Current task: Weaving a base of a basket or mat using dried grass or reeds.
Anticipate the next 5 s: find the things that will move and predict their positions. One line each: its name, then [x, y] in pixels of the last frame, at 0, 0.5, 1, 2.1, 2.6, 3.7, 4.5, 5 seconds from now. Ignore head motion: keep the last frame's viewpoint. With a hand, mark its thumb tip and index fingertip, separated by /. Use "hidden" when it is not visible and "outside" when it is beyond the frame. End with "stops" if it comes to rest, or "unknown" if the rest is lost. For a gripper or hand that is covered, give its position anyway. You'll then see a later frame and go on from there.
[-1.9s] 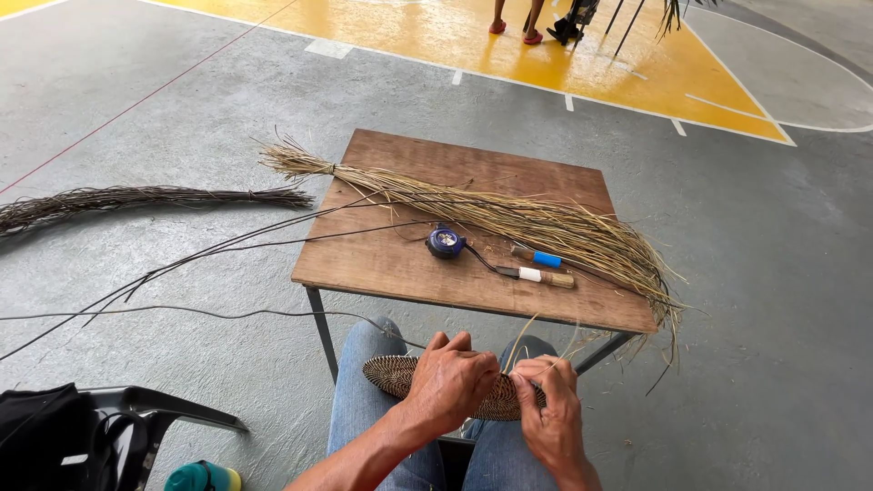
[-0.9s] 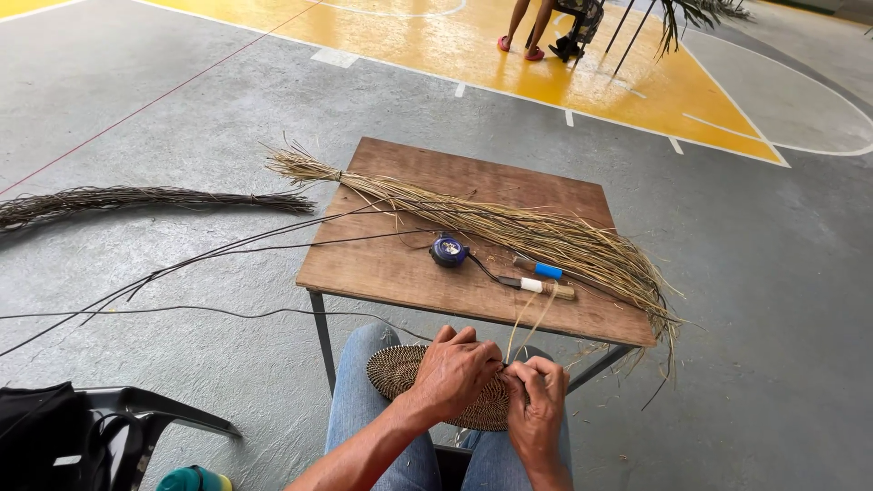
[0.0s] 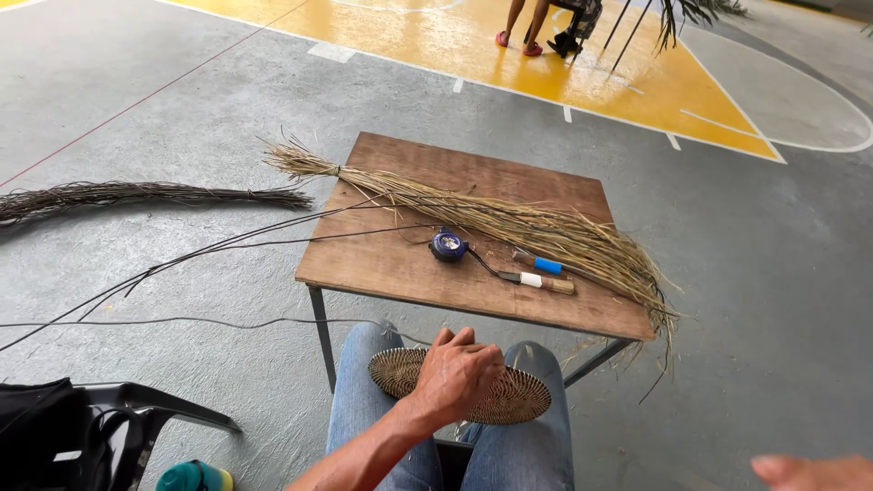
pale dried grass weaving strand: [540, 383] [554, 430] [562, 437] [563, 424] [574, 385] [547, 327] [538, 312] [534, 297]
long dark core reed: [205, 321] [198, 322] [201, 322] [204, 323] [206, 317] [215, 314] [222, 307] [207, 299]
left hand: [501, 367]/[495, 366] [485, 373]/[490, 363] [487, 375]/[489, 368] [496, 378]/[489, 373] [497, 381]/[491, 375] [495, 370]/[494, 364] [494, 364]/[511, 355] [495, 348]/[508, 319]
right hand: [702, 390]/[693, 369] [524, 350]/[521, 342] [518, 358]/[514, 353] [509, 367]/[505, 373] [508, 365]/[503, 375] [521, 364]/[514, 366] [512, 325]/[515, 324] [498, 358]/[508, 352]

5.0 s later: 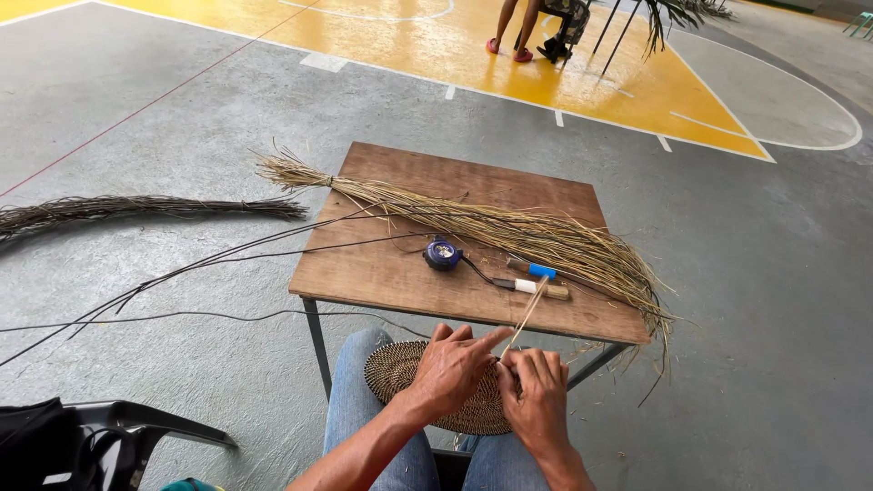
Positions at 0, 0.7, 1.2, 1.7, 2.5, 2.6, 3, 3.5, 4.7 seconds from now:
pale dried grass weaving strand: [531, 307] [533, 312] [521, 317] [493, 366] [546, 382] [582, 305] [553, 277] [519, 459] [525, 438]
long dark core reed: [205, 314] [209, 316] [210, 314] [223, 313] [218, 320] [219, 314] [219, 319] [210, 329] [201, 329]
left hand: [493, 359]/[505, 329] [495, 353]/[488, 354] [492, 352]/[487, 353] [492, 357]/[484, 354] [497, 370]/[489, 369] [497, 373]/[489, 370] [494, 368]/[483, 364] [479, 369]/[488, 359] [482, 390]/[482, 384]
right hand: [496, 369]/[505, 363] [502, 367]/[508, 360] [495, 400]/[501, 396] [483, 413]/[480, 411] [534, 389]/[542, 355] [507, 400]/[520, 362] [503, 377]/[495, 367] [693, 381]/[687, 374] [510, 373]/[504, 366]

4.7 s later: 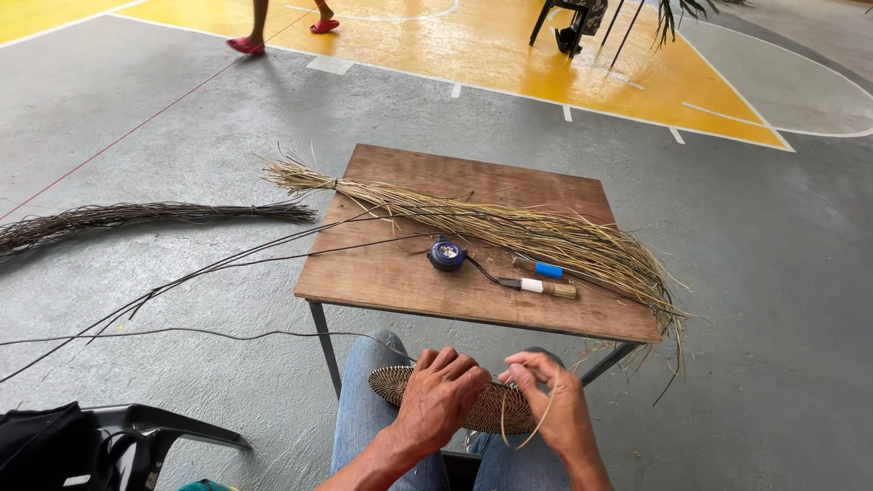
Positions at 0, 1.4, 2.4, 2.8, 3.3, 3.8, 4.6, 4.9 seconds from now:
pale dried grass weaving strand: [529, 436] [484, 404] [525, 438] [523, 441] [531, 364] [518, 320] [502, 342] [475, 424]
long dark core reed: [205, 333] [210, 309] [203, 332] [200, 334] [200, 315] [204, 305] [216, 303] [216, 303]
left hand: [485, 389]/[484, 383] [491, 369]/[487, 366] [482, 387]/[494, 368] [479, 389]/[490, 372] [485, 383]/[488, 376] [485, 380]/[500, 367] [488, 374]/[501, 362] [486, 370]/[498, 358]
right hand: [514, 371]/[508, 364] [456, 436]/[458, 441] [520, 368]/[518, 360] [512, 375]/[509, 370] [509, 393]/[514, 379] [499, 359]/[503, 357] [479, 419]/[480, 419] [464, 448]/[462, 442]

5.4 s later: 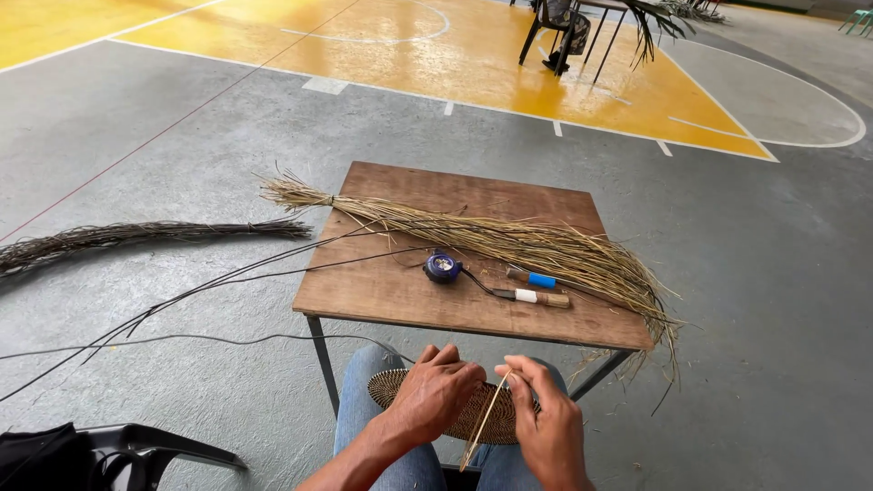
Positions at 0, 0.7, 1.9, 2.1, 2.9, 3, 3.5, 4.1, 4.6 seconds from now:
pale dried grass weaving strand: [483, 423] [507, 440] [506, 401] [522, 350] [491, 332] [493, 331] [491, 350] [501, 424] [515, 449]
long dark core reed: [205, 337] [196, 341] [200, 347] [203, 330] [215, 332] [218, 325] [220, 329] [212, 353] [205, 358]
left hand: [477, 390]/[477, 383] [471, 391]/[475, 383] [480, 384]/[485, 374] [487, 383]/[485, 375] [488, 379]/[498, 371] [490, 378]/[499, 370] [491, 377]/[498, 367] [483, 387]/[483, 381] [478, 402]/[477, 391]
right hand: [509, 386]/[505, 371] [505, 374]/[505, 371] [505, 372]/[501, 379] [495, 399]/[504, 382] [507, 380]/[511, 366] [498, 390]/[506, 377] [495, 407]/[491, 410] [536, 387]/[533, 371] [509, 378]/[508, 371]

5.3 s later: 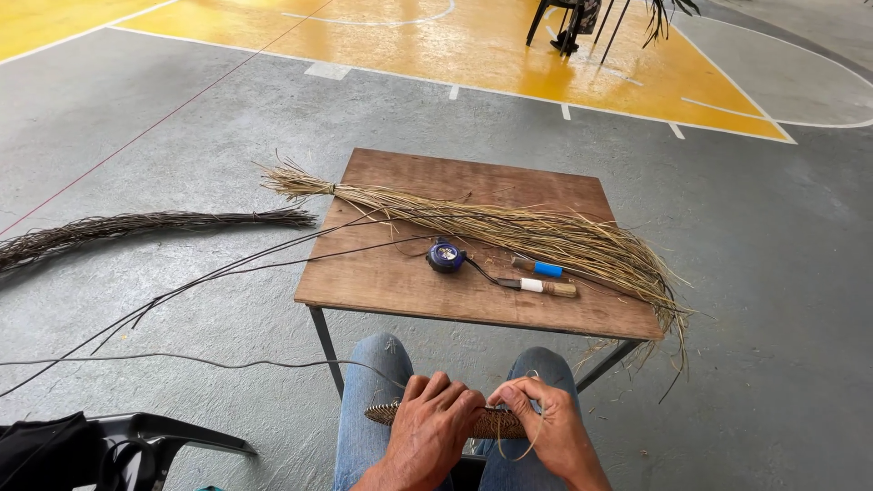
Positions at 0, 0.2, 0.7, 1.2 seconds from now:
pale dried grass weaving strand: [525, 439] [524, 421] [521, 351] [493, 339]
left hand: [483, 414]/[476, 407] [484, 417]/[480, 407] [489, 398]/[480, 398] [475, 392]/[491, 376]
right hand: [499, 393]/[492, 403] [501, 400]/[494, 404] [506, 397]/[510, 388] [488, 370]/[492, 372]

